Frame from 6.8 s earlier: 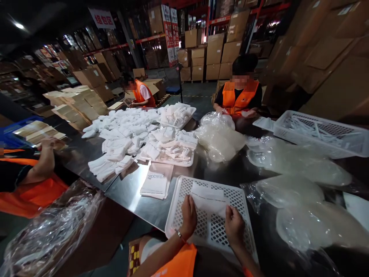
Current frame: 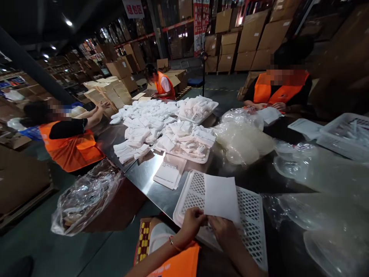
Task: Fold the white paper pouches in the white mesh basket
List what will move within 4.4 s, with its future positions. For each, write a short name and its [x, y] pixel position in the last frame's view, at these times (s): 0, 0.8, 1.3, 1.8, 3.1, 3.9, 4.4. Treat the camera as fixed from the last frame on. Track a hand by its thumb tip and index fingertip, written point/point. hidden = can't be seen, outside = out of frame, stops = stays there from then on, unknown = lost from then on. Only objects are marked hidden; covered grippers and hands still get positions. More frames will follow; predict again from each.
white paper pouch: [221, 198] [221, 198] [221, 198] [221, 198] [220, 207] [220, 198] [221, 201]
left hand: [207, 216]/[203, 217] [209, 218]/[204, 209] [204, 221]/[199, 203] [192, 210]/[205, 204] [202, 214]/[213, 211] [202, 191]/[203, 200] [202, 192]/[204, 198]
right hand: [212, 219]/[208, 218] [210, 222]/[207, 226] unknown

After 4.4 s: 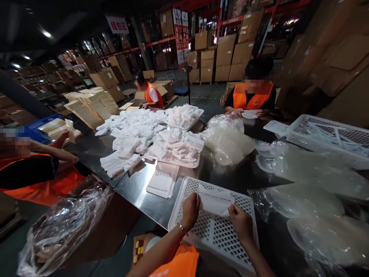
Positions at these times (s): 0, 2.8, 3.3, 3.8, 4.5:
white paper pouch: [163, 180] [164, 179] [198, 190] [203, 197] [205, 189]
clear plastic glove: hidden hidden hidden [210, 235] [213, 219]
left hand: [197, 196]/[199, 202] [157, 177]/[159, 178] [183, 189]/[186, 186] [201, 211]/[201, 210] [215, 211]/[216, 211]

